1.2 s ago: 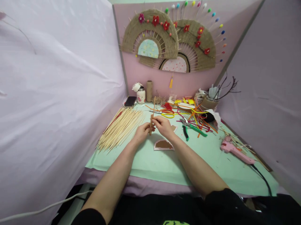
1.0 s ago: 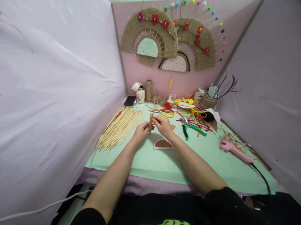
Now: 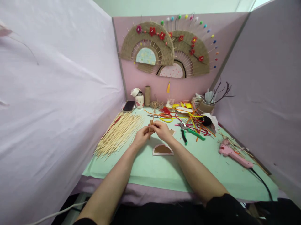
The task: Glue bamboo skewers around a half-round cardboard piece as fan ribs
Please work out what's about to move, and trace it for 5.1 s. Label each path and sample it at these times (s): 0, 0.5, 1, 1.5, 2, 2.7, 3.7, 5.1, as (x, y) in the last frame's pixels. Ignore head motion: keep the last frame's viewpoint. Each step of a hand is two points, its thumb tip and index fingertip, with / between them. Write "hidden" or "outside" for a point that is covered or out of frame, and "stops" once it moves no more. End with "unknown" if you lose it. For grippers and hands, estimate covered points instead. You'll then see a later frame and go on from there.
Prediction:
green-handled pruning shears: (187, 131) (187, 131) (187, 129) (175, 126) (164, 129) (156, 130) (157, 127) (189, 132)
right hand: (150, 126)/(150, 128) (167, 128)/(173, 122) (183, 136)/(194, 128) (172, 132)/(180, 120) (165, 142)/(168, 125) (158, 142)/(162, 126) (164, 139)/(164, 129) (182, 134)/(193, 131)

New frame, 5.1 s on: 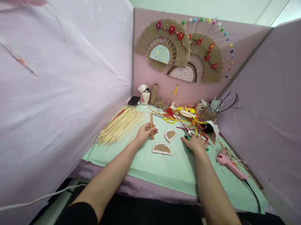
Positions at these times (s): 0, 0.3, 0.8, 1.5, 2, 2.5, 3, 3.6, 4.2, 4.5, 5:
bundle of short bamboo sticks: (152, 126) (154, 127) (157, 127) (157, 127) (166, 135) (165, 138) (162, 137) (160, 133) (154, 127) (139, 121) (149, 123)
left hand: (157, 127)/(154, 126) (158, 129)/(157, 129) (157, 131)/(159, 133) (159, 132)/(158, 135) (162, 138)/(164, 136) (159, 138)/(164, 135) (155, 137)/(163, 134) (153, 135)/(159, 132) (151, 129)/(155, 127) (143, 119)/(144, 121) (152, 127)/(153, 126)
right hand: (184, 136)/(194, 135) (161, 126)/(160, 122) (156, 125)/(154, 125) (156, 126)/(156, 128) (164, 118)/(162, 119) (141, 121)/(137, 121) (130, 121)/(126, 123) (127, 123)/(128, 125) (152, 103)/(156, 102) (154, 117)/(157, 118) (152, 133)/(152, 134)

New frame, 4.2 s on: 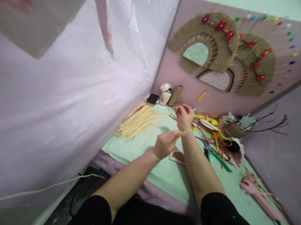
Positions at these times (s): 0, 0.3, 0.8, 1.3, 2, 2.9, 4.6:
bundle of short bamboo sticks: (182, 134) (163, 122) (172, 126) (176, 132) (177, 131) (181, 133) hidden
left hand: (179, 135)/(183, 134) (170, 122)/(168, 123) (176, 131)/(175, 130) (177, 136)/(178, 137) (178, 138)/(179, 138) (179, 136)/(182, 137) unknown
right hand: (180, 106)/(183, 106) (180, 121)/(182, 123) (172, 137)/(172, 138) (182, 131)/(179, 132) (180, 133)/(177, 135) (160, 117)/(161, 116) outside

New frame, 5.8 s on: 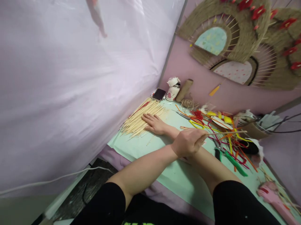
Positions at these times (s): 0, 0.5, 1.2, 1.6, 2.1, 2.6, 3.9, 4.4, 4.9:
handful of long bamboo skewers: (212, 134) (215, 136) (217, 138) (216, 135) (211, 131) (211, 131) (212, 130) (184, 117) (182, 118)
left hand: (208, 137)/(209, 137) (211, 140)/(212, 139) (214, 142)/(213, 141) (210, 138)/(213, 137) (206, 134)/(209, 134) (206, 134)/(208, 135) (205, 133)/(209, 134) (184, 115)/(188, 119) unknown
right hand: (144, 127)/(141, 116) (151, 133)/(147, 122) (152, 125)/(150, 120) (159, 111)/(156, 112) (158, 112)/(159, 114) (158, 112)/(158, 114) (159, 113)/(158, 115) (170, 98)/(172, 97) (187, 123)/(179, 122)

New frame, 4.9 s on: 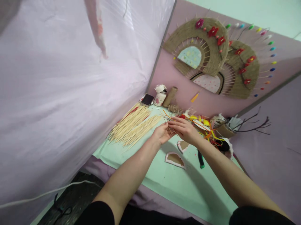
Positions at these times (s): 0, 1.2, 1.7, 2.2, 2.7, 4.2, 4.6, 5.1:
handful of long bamboo skewers: (169, 124) (145, 116) (141, 118) (139, 117) (138, 115) (133, 110) stops
right hand: (174, 128)/(167, 128) (151, 122)/(147, 123) (155, 127)/(148, 125) (156, 125)/(151, 124) (154, 119)/(154, 121) (147, 129)/(143, 121) (151, 131)/(145, 123) (154, 132)/(148, 125)

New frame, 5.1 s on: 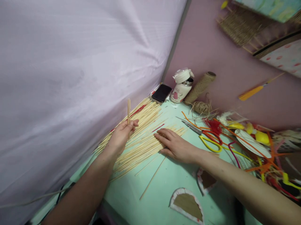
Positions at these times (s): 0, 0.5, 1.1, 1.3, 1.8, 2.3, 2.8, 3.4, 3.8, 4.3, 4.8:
handful of long bamboo skewers: (129, 118) (129, 118) (135, 124) (142, 137) (125, 116) (123, 116) (122, 115) (120, 117) (106, 124) (105, 121) (105, 120)
left hand: (137, 120)/(136, 126) (137, 120)/(136, 126) (142, 125)/(144, 129) (148, 134)/(149, 138) (132, 119)/(133, 121) (130, 119)/(132, 121) (129, 119)/(131, 121) (127, 120)/(130, 121) (118, 123)/(122, 123) stops
right hand: (159, 152)/(153, 136) (162, 120)/(162, 122) (158, 127)/(160, 128) (155, 128)/(154, 128) (167, 126)/(166, 130) (165, 125)/(165, 126) (165, 124)/(164, 125) (172, 119)/(171, 120) (168, 124)/(167, 126) (178, 111)/(175, 112) (164, 128)/(164, 129)

